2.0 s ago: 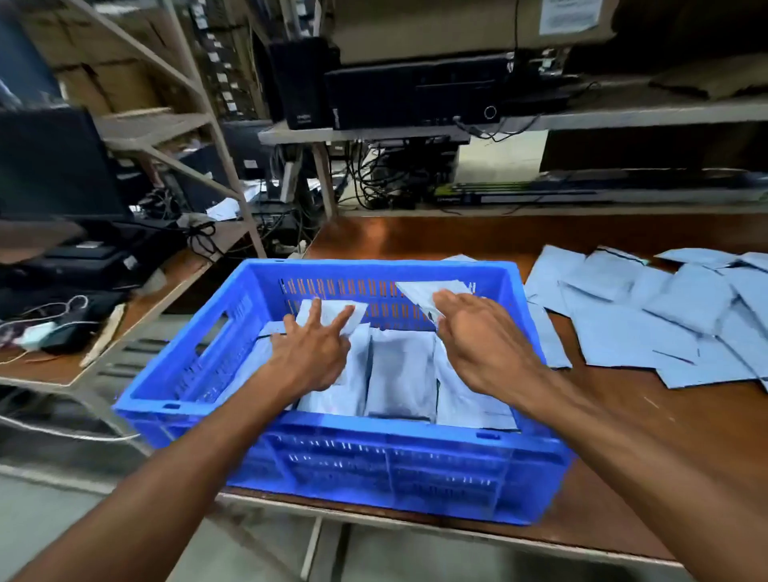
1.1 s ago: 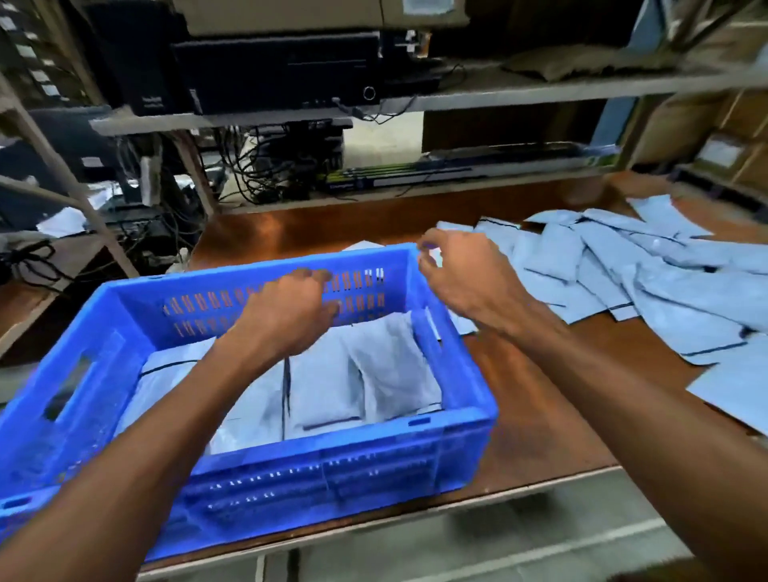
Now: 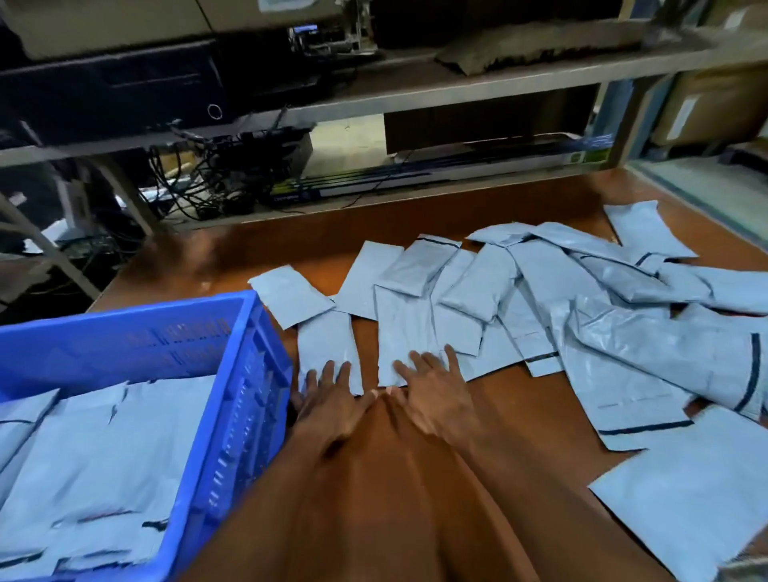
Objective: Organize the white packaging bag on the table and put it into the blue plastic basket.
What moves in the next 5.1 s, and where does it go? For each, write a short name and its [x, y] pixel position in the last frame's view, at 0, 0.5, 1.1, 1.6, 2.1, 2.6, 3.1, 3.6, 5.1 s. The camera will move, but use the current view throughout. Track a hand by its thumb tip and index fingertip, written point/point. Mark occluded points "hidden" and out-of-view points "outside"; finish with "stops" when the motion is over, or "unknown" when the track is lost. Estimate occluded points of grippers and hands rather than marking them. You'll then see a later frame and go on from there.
white packaging bag with black stripe: [328, 353] [354, 443] [355, 457] [44, 324] [19, 427] [107, 442] [109, 462] stops
white packaging bag: [406, 336] [434, 433] [446, 452] [282, 292] [120, 394] [193, 423] [172, 457] stops
white packaging bag: [290, 295] [290, 295] [290, 295] [290, 295] [290, 295] [290, 295] [290, 295] [290, 295] [351, 435]
white packaging bag: [367, 278] [367, 278] [367, 278] [367, 278] [367, 278] [367, 278] [367, 278] [367, 278] [428, 415]
left hand: [376, 384]/[345, 358] [395, 466]/[371, 421] [384, 468]/[377, 439] [107, 328]/[92, 248] [42, 409]/[43, 362] [124, 470]/[131, 412] [160, 370]/[173, 348] [349, 361]/[340, 349] [384, 429]/[355, 390]
right hand: [393, 384]/[397, 363] [432, 457]/[443, 434] [423, 470]/[419, 418] [261, 321]/[257, 255] [81, 394]/[122, 388] [161, 492]/[192, 419] [267, 334]/[275, 321] [406, 358]/[397, 347] [397, 430]/[396, 389]

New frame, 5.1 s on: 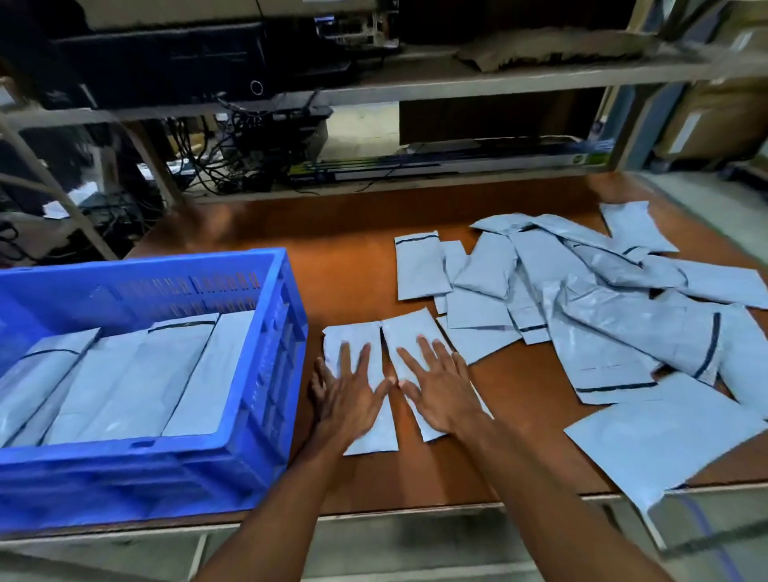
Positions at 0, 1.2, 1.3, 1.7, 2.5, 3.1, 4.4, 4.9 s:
white packaging bag: [359, 386] [55, 302] [34, 325] [32, 379] [33, 369] stops
white packaging bag: [430, 370] [134, 284] [86, 305] [96, 378] stops
white packaging bag with black stripe: [421, 264] [421, 264] [421, 264] [421, 264] [421, 264] [421, 264] [381, 362] [368, 346]
white packaging bag: [486, 264] [486, 264] [486, 264] [486, 264] [486, 264] [486, 264] [454, 378] [451, 387]
left hand: [391, 376]/[367, 344] [16, 287]/[29, 256] [7, 312]/[13, 282] [29, 371]/[40, 336] [83, 301]/[108, 272] [456, 317]/[440, 290] [418, 382]/[393, 358] [384, 383]/[383, 350]
right hand: [402, 377]/[403, 345] [101, 281]/[117, 256] [61, 297]/[77, 297] [48, 390]/[92, 367] [118, 276]/[124, 260] [495, 326]/[489, 312] [429, 375]/[443, 335] [431, 388]/[442, 347]

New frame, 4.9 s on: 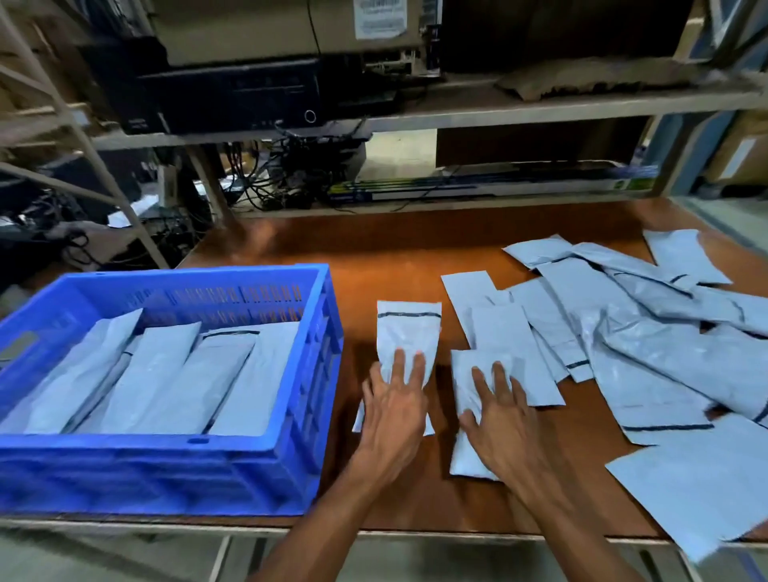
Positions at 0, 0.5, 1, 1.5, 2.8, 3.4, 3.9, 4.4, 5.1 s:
white packaging bag with black stripe: [401, 364] [181, 285] [215, 366] [212, 374] [212, 374] [212, 374] [212, 374] [212, 374] hidden
white packaging bag: [485, 410] [239, 286] [272, 370] [257, 379] stops
white packaging bag: [514, 346] [514, 346] [514, 346] hidden [450, 388] [441, 412] [419, 403] [121, 288] [143, 381]
white packaging bag with black stripe: [690, 358] [690, 358] [690, 358] [690, 358] [553, 420] [524, 430] [515, 417] [215, 288] [197, 382]
left hand: [417, 401]/[417, 368] [179, 312]/[173, 261] [211, 407]/[216, 367] [304, 334]/[314, 302] [477, 411]/[463, 387] [471, 422]/[454, 384] [431, 411]/[436, 389] [120, 290]/[123, 256] [164, 381]/[174, 343]
right hand: [464, 410]/[476, 369] [228, 286]/[231, 233] [266, 397]/[282, 352] [370, 305]/[368, 289] [583, 423]/[555, 421] [492, 430]/[518, 382] [500, 418]/[499, 385] [203, 278]/[214, 238] [182, 363]/[203, 334]

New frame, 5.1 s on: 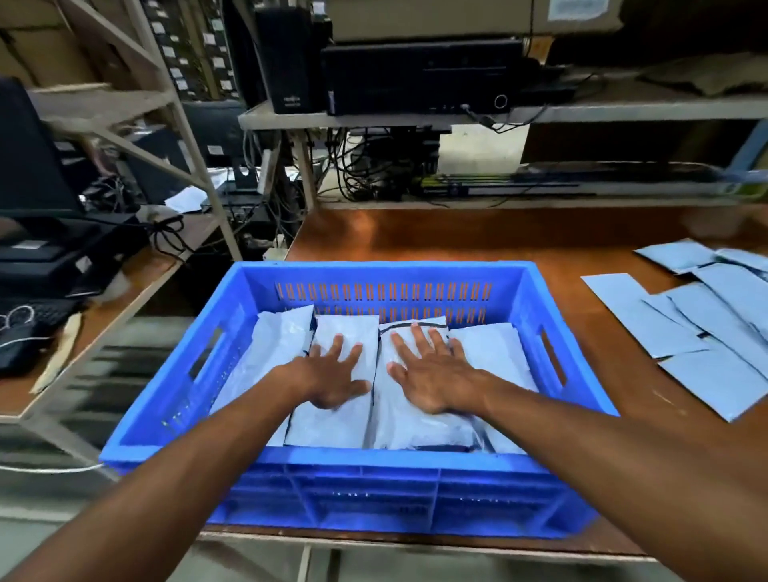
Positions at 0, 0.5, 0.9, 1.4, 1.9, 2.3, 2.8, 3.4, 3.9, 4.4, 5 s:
white packaging bag: [718, 378] [718, 378] [718, 378] [722, 376] [665, 431] [643, 445] [615, 426] [542, 254] [331, 348] [334, 375] [337, 368]
white packaging bag with black stripe: outside outside outside outside outside outside outside [736, 296] [495, 343] [501, 383] [506, 385]
white packaging bag with black stripe: [720, 322] [720, 322] [720, 322] [720, 322] [672, 364] [679, 380] stops
left hand: [369, 383]/[359, 341] [458, 293]/[447, 274] [766, 376]/[729, 345] outside/[749, 372] [734, 465]/[683, 437] [708, 436]/[658, 398] [662, 417]/[631, 390] [586, 246]/[548, 203] [340, 325]/[336, 298] [366, 388]/[356, 345] [658, 326]/[638, 287]
right hand: [391, 364]/[394, 332] [508, 280]/[496, 267] outside outside outside/[747, 420] [726, 418]/[703, 381] outside/[757, 376] [706, 258]/[679, 220] [471, 303]/[471, 308] [464, 370]/[465, 337] [687, 306]/[672, 295]

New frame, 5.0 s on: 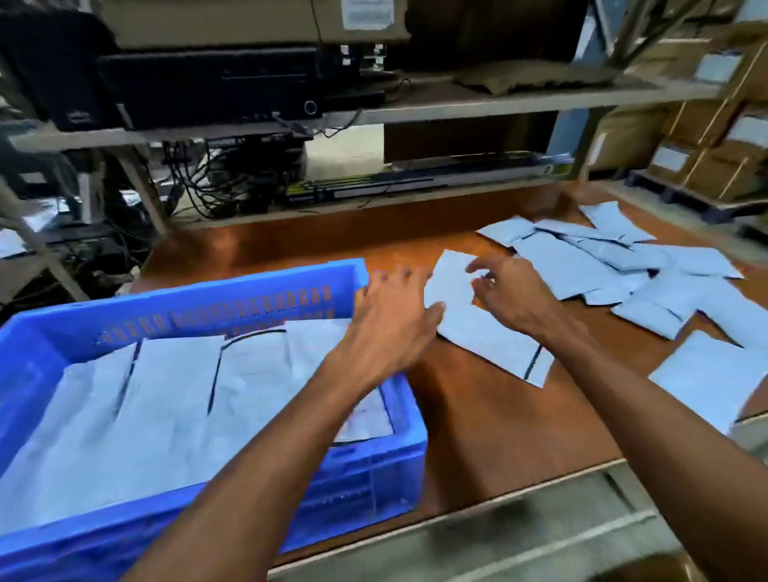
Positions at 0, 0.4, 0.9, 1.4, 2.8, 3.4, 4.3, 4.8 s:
white packaging bag with black stripe: [494, 341] [496, 334] [441, 371] [439, 382] [295, 221] [101, 429] [65, 431] [65, 431]
white packaging bag: [451, 276] [451, 276] [455, 281] [502, 340] [423, 229] [172, 388] [168, 407] [168, 407]
left hand: [441, 300]/[427, 268] [511, 339]/[495, 318] [460, 354]/[444, 337] [472, 368]/[448, 340] [314, 225]/[308, 172] [100, 421]/[103, 397] [338, 287]/[331, 256] [581, 338]/[563, 321]
right hand: [476, 277]/[468, 269] [530, 369]/[517, 359] [453, 310]/[447, 293] [527, 357]/[531, 365] [425, 232]/[411, 205] [125, 406]/[150, 403] [372, 245]/[371, 247] [659, 330]/[658, 313]

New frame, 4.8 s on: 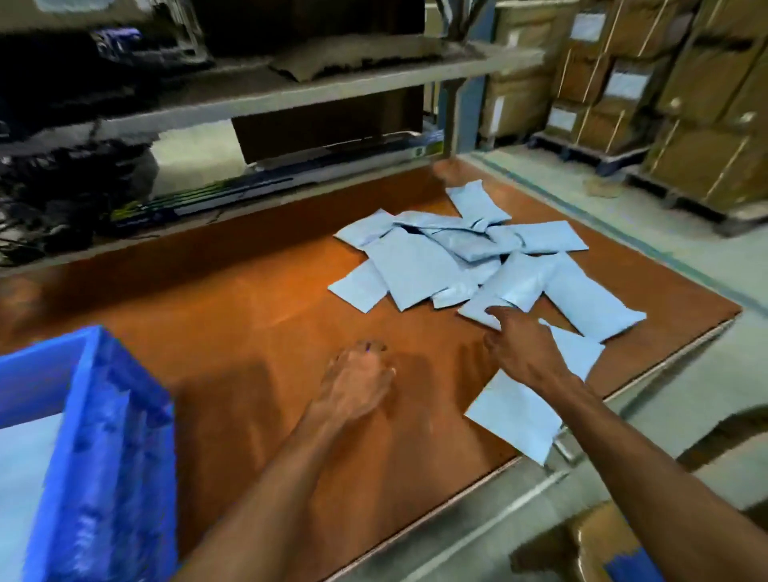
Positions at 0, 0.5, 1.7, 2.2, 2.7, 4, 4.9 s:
white packaging bag: [410, 265] [406, 263] [283, 410] [275, 405] outside outside outside
white packaging bag: [510, 288] [508, 285] [392, 393] [396, 380] outside [27, 500] [27, 500]
white packaging bag: [454, 286] [454, 286] [454, 286] [454, 286] [454, 286] [454, 286] [297, 426]
white packaging bag: [530, 396] [530, 396] [530, 396] [530, 396] [530, 396] [530, 396] [420, 406]
left hand: [396, 366]/[385, 345] [436, 291]/[424, 268] [293, 415]/[283, 387] [284, 440]/[274, 417] outside [60, 434]/[64, 380] [340, 434]/[301, 400]
right hand: [486, 335]/[489, 313] [481, 297]/[489, 286] [368, 398]/[368, 354] [381, 385]/[380, 344] outside [164, 346]/[167, 322] [387, 415]/[388, 365]

